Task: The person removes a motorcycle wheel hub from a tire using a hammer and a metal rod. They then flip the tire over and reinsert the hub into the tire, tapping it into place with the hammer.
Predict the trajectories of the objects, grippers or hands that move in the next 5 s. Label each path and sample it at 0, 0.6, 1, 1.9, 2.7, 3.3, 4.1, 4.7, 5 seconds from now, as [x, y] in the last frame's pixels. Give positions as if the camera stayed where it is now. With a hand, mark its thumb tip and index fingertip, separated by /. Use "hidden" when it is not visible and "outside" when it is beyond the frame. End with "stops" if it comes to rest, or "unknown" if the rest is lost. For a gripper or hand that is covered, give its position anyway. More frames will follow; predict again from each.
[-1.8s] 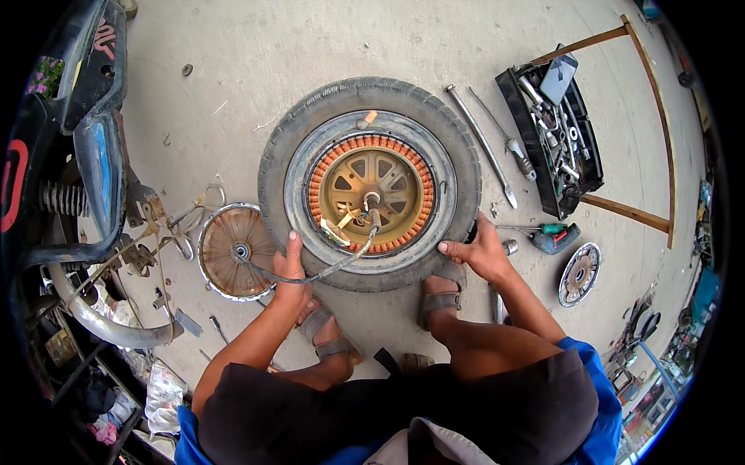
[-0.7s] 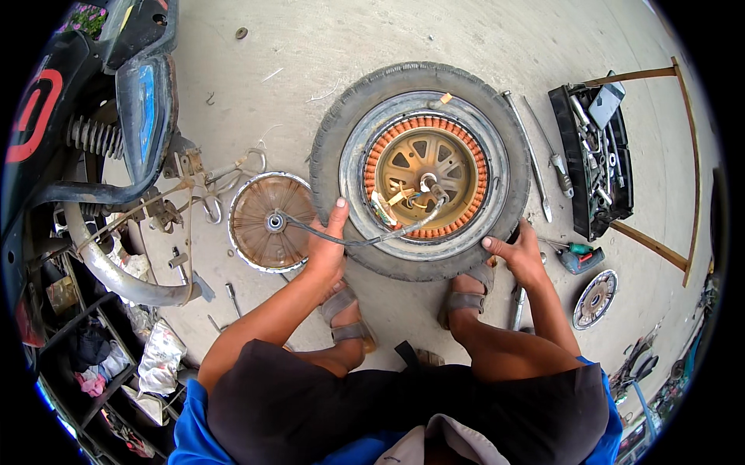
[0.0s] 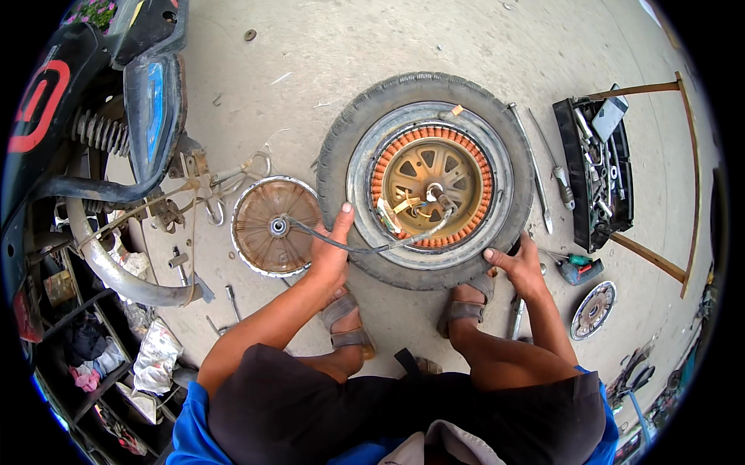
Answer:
tire with copper-coil hub motor: [428, 184] [426, 180] [426, 180] [425, 181] [428, 181] [425, 179] [423, 180] [402, 173] [397, 170]
small thin piece of wire: hidden hidden hidden hidden hidden hidden [499, 207] [509, 209] [520, 209]
left hand: [344, 205]/[347, 204] [342, 201]/[346, 199] [343, 201]/[347, 198] [340, 202]/[344, 199] [340, 201]/[348, 200] [340, 201]/[346, 200] [341, 200]/[345, 200] [317, 191]/[329, 193] [313, 189]/[326, 191]
right hand: [486, 254]/[497, 229] [489, 247]/[500, 223] [487, 246]/[499, 227] [520, 219]/[533, 189] [503, 202]/[505, 184] [505, 193]/[512, 189] [510, 216]/[517, 213] [526, 214]/[521, 217] [529, 214]/[528, 217]

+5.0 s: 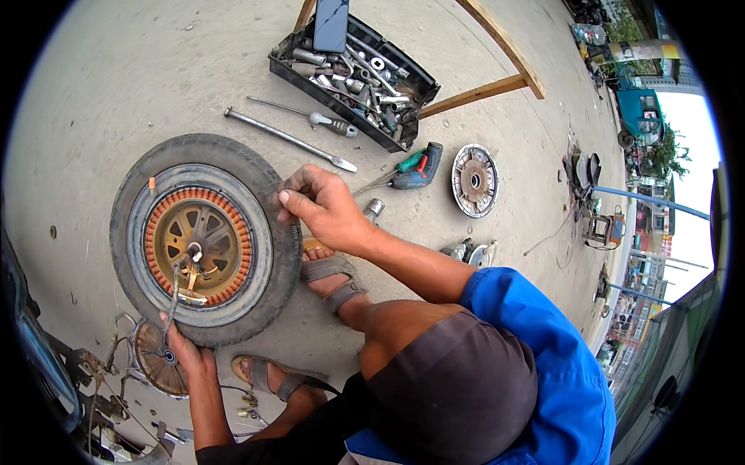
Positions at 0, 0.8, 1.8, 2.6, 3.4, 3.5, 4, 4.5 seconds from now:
small thin piece of wire: [271, 200] [309, 168] hidden hidden hidden hidden hidden hidden
left hand: [160, 314]/[175, 302] [164, 313]/[178, 301] [171, 306]/[190, 301] [175, 302]/[187, 292] [176, 306]/[184, 296] [175, 308]/[187, 298] [165, 311]/[183, 301] [160, 315]/[175, 303]
right hand: [282, 195]/[288, 197] [322, 165]/[321, 159] [306, 148]/[315, 133] [288, 197]/[292, 190] [286, 204]/[292, 194] [283, 205]/[289, 195] [274, 214]/[297, 197] [268, 218]/[293, 201]

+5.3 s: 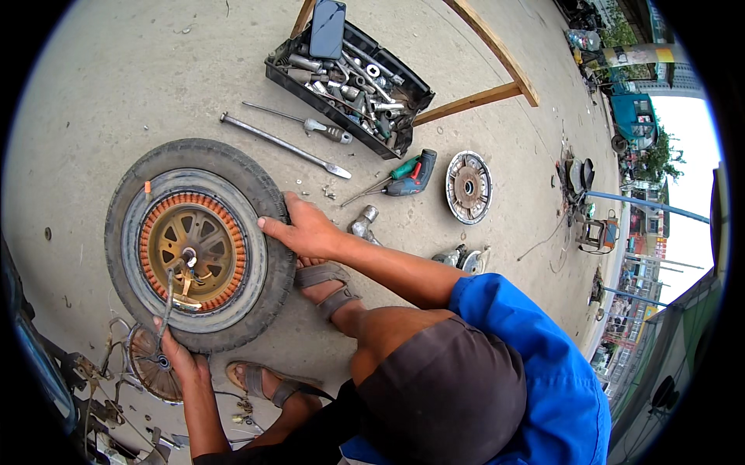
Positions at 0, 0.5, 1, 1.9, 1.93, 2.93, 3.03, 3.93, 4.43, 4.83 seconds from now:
left hand: [154, 320]/[168, 306] [155, 321]/[171, 307] [162, 317]/[175, 304] [163, 315]/[177, 304] [163, 315]/[178, 304] [168, 313]/[180, 306] [172, 314]/[180, 307] stops
right hand: [260, 222]/[286, 211] [259, 224]/[283, 209] [270, 218]/[287, 207] [277, 215]/[287, 204] [277, 215]/[288, 204] [279, 213]/[285, 201] [280, 213]/[286, 200] [286, 212]/[290, 204] stops

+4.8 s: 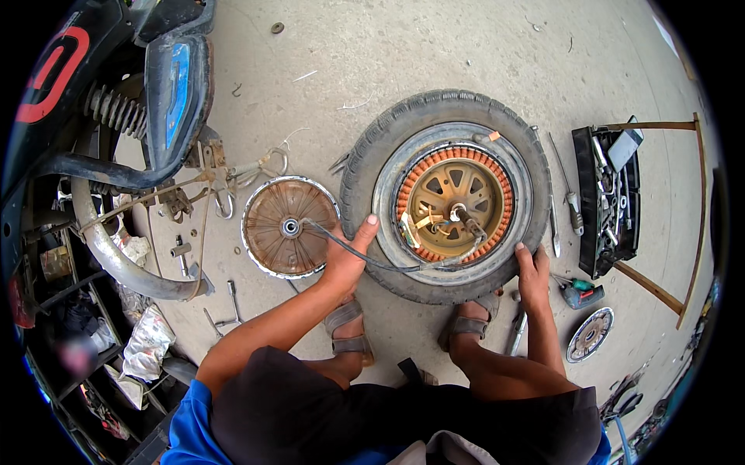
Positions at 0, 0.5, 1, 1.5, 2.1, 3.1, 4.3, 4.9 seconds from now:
left hand: [373, 218]/[364, 206] [368, 216]/[367, 209] [362, 212]/[355, 210] [375, 201]/[346, 182] [378, 205]/[345, 191] [360, 204]/[339, 190] [357, 203]/[335, 189] [358, 196]/[336, 184]
right hand: [521, 244]/[519, 238] [521, 244]/[521, 236] [522, 240]/[525, 230] [516, 245]/[529, 232] [510, 253]/[529, 237] [519, 244]/[531, 228] stops

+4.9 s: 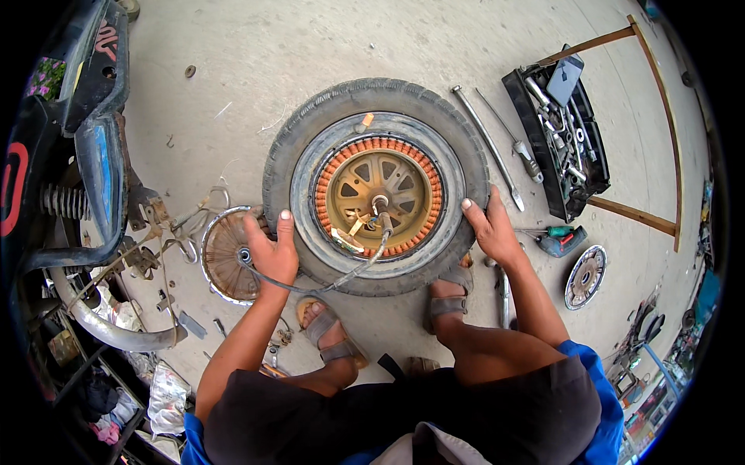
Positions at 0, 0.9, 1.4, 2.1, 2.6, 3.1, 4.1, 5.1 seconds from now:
left hand: [285, 211]/[266, 205] [283, 199]/[265, 197] [284, 198]/[265, 196] [285, 193]/[266, 193] [284, 193]/[265, 193] [284, 194]/[267, 194] [284, 198]/[265, 198] [285, 201]/[265, 198]
right hand: [466, 201]/[477, 183] [468, 186]/[473, 175] stops

